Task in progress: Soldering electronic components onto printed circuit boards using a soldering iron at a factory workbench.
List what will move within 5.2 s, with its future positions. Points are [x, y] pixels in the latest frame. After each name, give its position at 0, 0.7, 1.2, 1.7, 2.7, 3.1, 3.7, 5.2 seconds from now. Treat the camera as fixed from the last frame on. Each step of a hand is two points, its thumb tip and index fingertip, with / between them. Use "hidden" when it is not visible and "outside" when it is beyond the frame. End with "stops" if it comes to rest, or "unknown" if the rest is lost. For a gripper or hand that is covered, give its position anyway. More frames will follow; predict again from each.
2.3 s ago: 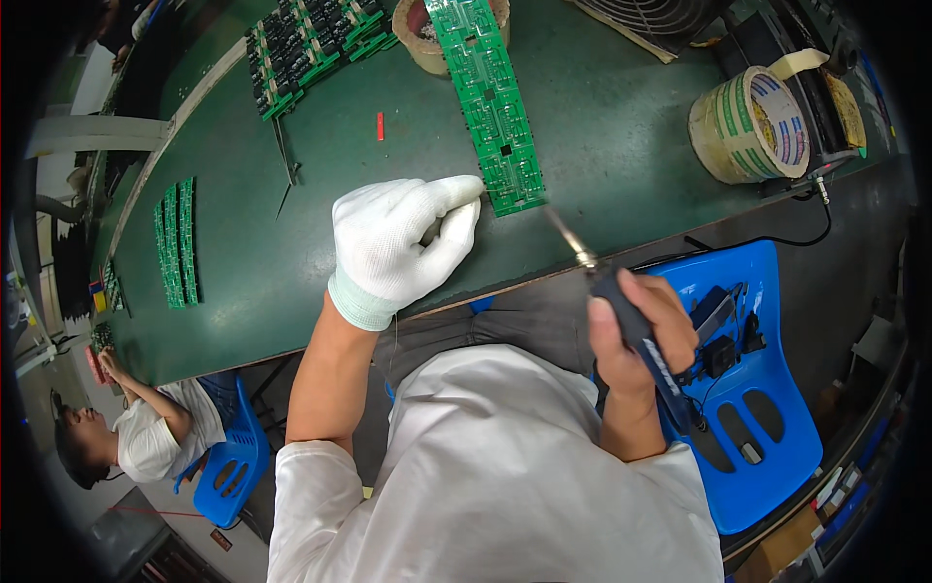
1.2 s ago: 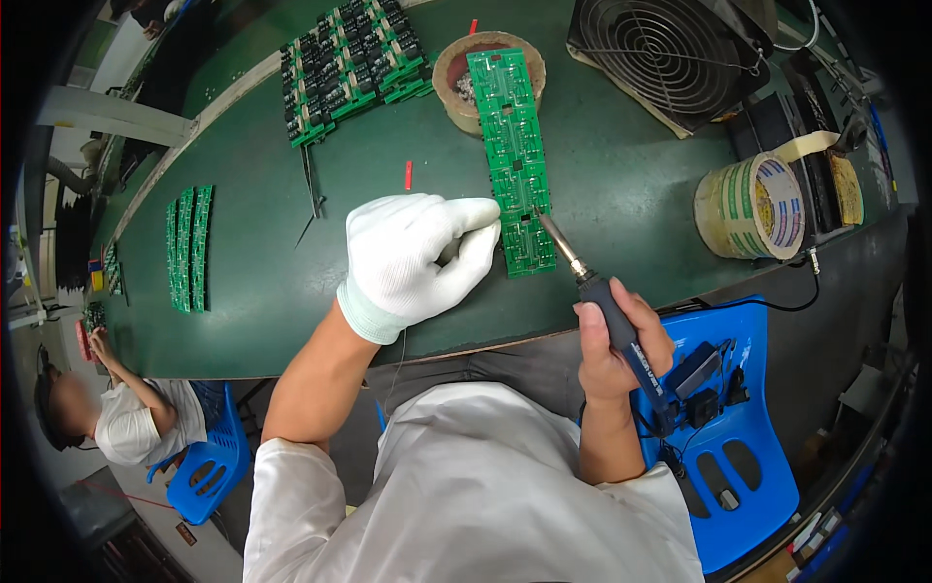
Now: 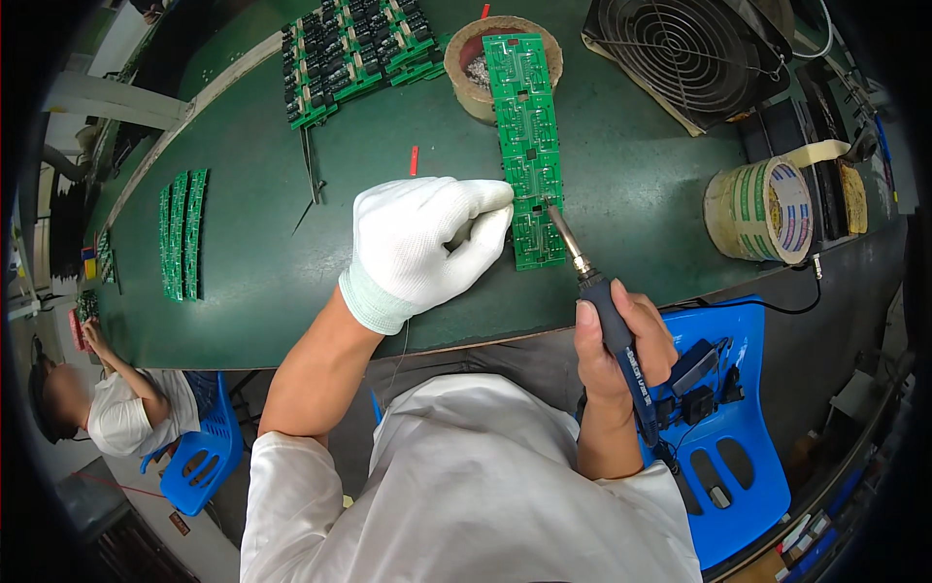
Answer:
soldering iron: [604, 310] [791, 345] [666, 248] [651, 250] [669, 209] [657, 212] [656, 214] [704, 204]
long green circuit board strip: [529, 152] [529, 152] [529, 152] [529, 152] [529, 152] [529, 152] [529, 152] [322, 118]
thin solder wire: [405, 344] [404, 344] [405, 329] [403, 320] [395, 310] [394, 308] [396, 309] hidden
left hand: [482, 209]/[497, 201] [472, 193]/[481, 177] [462, 176]/[470, 155] [459, 174]/[462, 147] [444, 171]/[445, 149] [440, 175]/[439, 155] [432, 178]/[435, 160] [290, 195]/[266, 142]
right hand: [581, 304]/[611, 281] [775, 333]/[800, 321] [654, 263]/[686, 225] [628, 257]/[658, 225] [647, 224]/[675, 189] [635, 223]/[664, 185] [632, 225]/[662, 187] [691, 204]/[711, 181]

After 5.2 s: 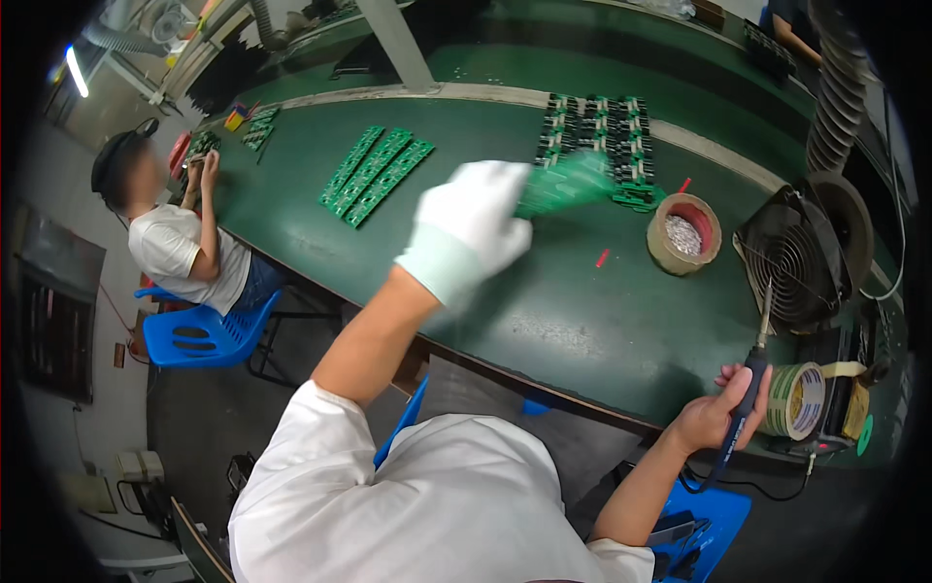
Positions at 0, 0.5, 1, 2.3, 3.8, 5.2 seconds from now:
soldering iron: [753, 376] [742, 377] [774, 434] hidden hidden hidden
long green circuit board strip: [556, 187] [412, 185] stops
left hand: [510, 221]/[520, 174] [489, 393]/[509, 379] [403, 314]/[401, 301] [489, 444]/[506, 424] [432, 410]/[436, 404] [421, 431]/[435, 412]
right hand: [745, 372]/[764, 363] [734, 369]/[759, 361] [770, 421]/[798, 419] [512, 432]/[518, 407] [605, 289]/[605, 282] [486, 389]/[491, 381]

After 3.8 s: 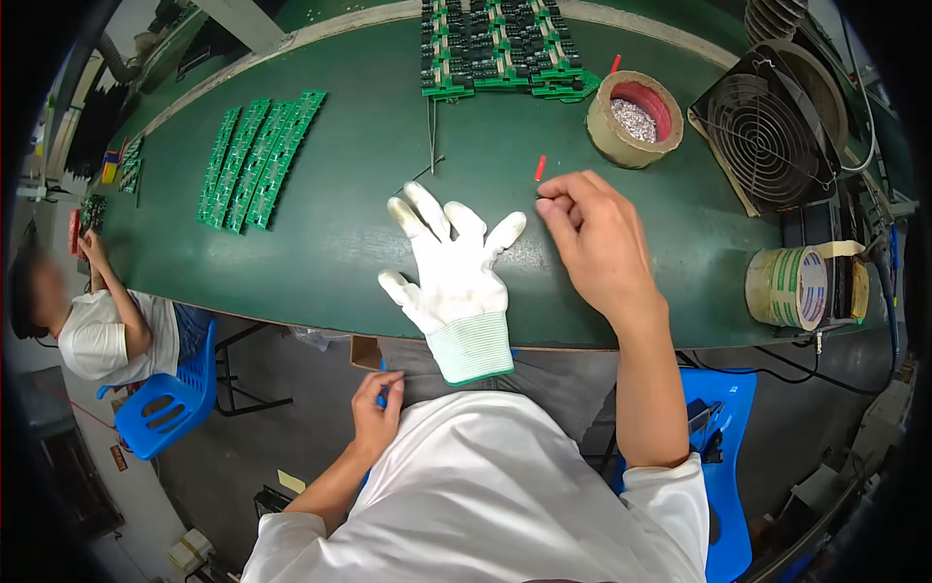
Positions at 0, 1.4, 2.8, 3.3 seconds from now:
left hand: [405, 390]/[407, 381] [404, 412]/[410, 387] [414, 400]/[422, 391] [322, 469]/[317, 463]
right hand: [557, 206]/[554, 196] [453, 348]/[455, 335] [394, 269]/[402, 270] [416, 279]/[433, 255]

